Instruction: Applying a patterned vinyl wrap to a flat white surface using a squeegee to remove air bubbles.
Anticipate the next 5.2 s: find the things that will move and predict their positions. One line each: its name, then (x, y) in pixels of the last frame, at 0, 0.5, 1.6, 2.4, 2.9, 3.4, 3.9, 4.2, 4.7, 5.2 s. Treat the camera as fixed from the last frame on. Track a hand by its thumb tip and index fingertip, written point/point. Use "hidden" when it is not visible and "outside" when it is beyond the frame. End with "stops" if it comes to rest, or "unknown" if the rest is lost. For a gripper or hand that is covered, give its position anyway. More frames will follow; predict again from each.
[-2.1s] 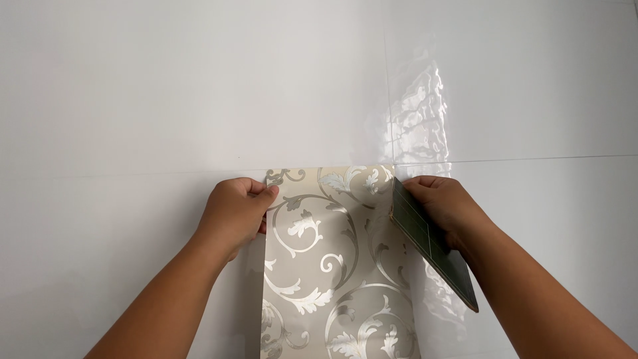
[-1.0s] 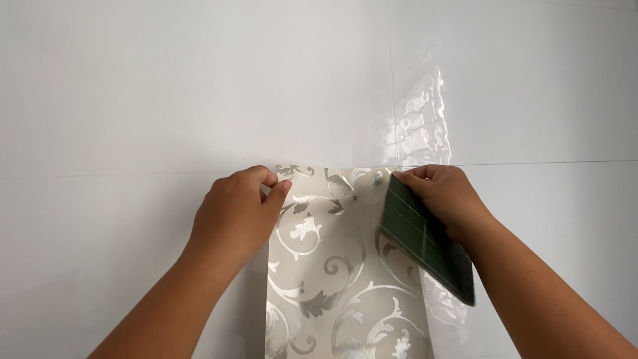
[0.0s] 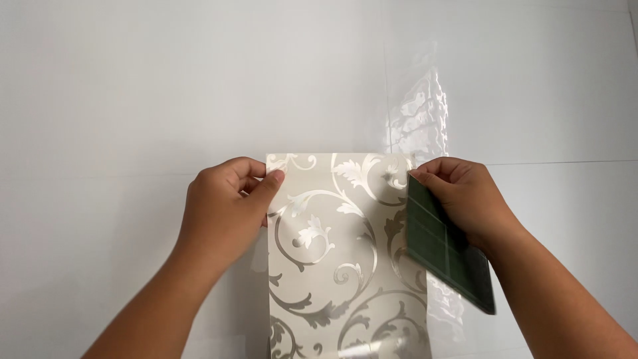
cream and silver floral vinyl sheet: (346, 257) (330, 259) (325, 257) (328, 255) stops
dark green gridded squeegee card: (447, 244) (416, 249) (413, 246) (417, 249) stops
left hand: (271, 180)/(276, 186) (270, 186)/(266, 195) (259, 181)/(248, 183) stops
right hand: (418, 179)/(414, 183) (396, 188)/(395, 192) (393, 185)/(396, 193) (396, 185)/(400, 193) stops

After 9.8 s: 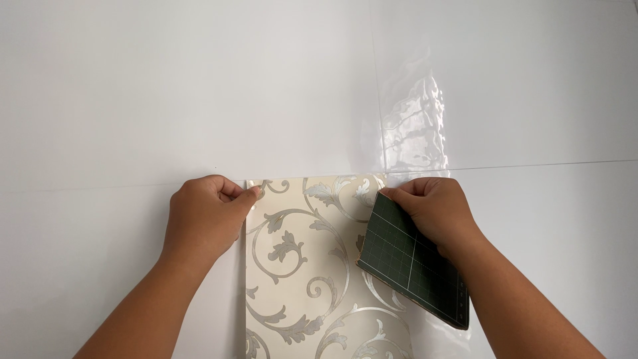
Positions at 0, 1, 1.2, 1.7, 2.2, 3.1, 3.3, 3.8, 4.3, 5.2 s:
dark green gridded squeegee card: (415, 259) (415, 258) (414, 257) (416, 258) (415, 256) (415, 258) (416, 258) (415, 259) (420, 255) (421, 244)
right hand: (388, 195)/(393, 203) (390, 193)/(395, 202) (390, 193)/(394, 202) (390, 192)/(395, 201) (391, 192)/(396, 200) (391, 194)/(396, 202) (391, 194)/(396, 202) (391, 195)/(395, 203) (394, 192)/(397, 200) (394, 177)/(402, 193)

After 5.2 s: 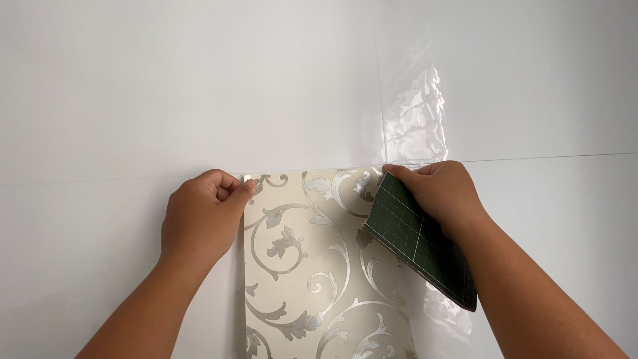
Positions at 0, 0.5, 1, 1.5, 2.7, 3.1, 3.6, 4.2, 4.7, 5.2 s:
cream and silver floral vinyl sheet: (321, 264) (322, 267) (317, 274) (314, 279) (310, 287) stops
dark green gridded squeegee card: (421, 239) (446, 269) (443, 293) (453, 295) outside outside outside outside outside outside
left hand: (241, 191)/(242, 202) (242, 194)/(242, 205) (237, 196)/(235, 209) (231, 198)/(229, 208) (237, 199)/(232, 215) stops
right hand: (394, 172)/(401, 188) (402, 197)/(404, 200) (415, 227)/(381, 208) (423, 235)/(400, 240) (397, 313)/(399, 327) (399, 313)/(399, 327) (396, 313)/(400, 327) (391, 312)/(401, 330) stops

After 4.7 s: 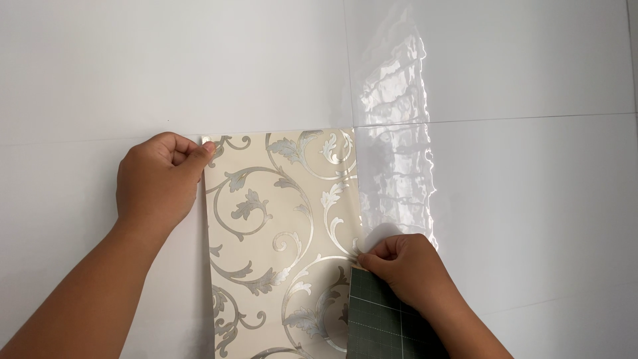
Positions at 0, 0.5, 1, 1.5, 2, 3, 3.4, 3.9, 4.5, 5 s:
cream and silver floral vinyl sheet: (284, 239) (285, 239) (286, 238) (289, 230) (296, 231) (300, 236) (301, 238) (304, 234) (302, 224) (301, 220)
dark green gridded squeegee card: (393, 321) (389, 319) (389, 318) (415, 225) (417, 192) (468, 204) (473, 213) (454, 197) (414, 189) (422, 202)
left hand: (208, 149)/(202, 167) (208, 149)/(201, 167) (209, 147)/(202, 166) (205, 149)/(205, 161) (218, 153)/(213, 165) (227, 157)/(213, 163) (226, 158)/(215, 165) (228, 151)/(218, 164) (233, 141)/(221, 154) (234, 149)/(218, 161)
right hand: (362, 261)/(374, 277) (362, 259)/(372, 274) (363, 258)/(381, 273) (354, 186)/(384, 182) (367, 152)/(360, 119) (395, 157)/(392, 148) (396, 162)/(393, 152) (394, 147)/(390, 137) (368, 146)/(371, 124) (366, 146)/(378, 164)

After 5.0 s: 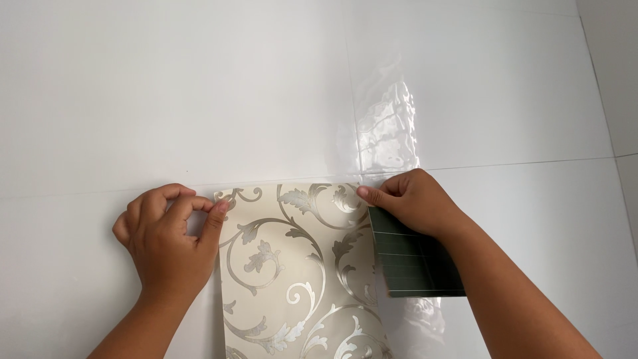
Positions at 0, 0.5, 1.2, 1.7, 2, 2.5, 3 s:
dark green gridded squeegee card: (420, 249) (420, 240) (402, 245) stops
right hand: (359, 194)/(373, 210) (369, 193)/(369, 191) stops

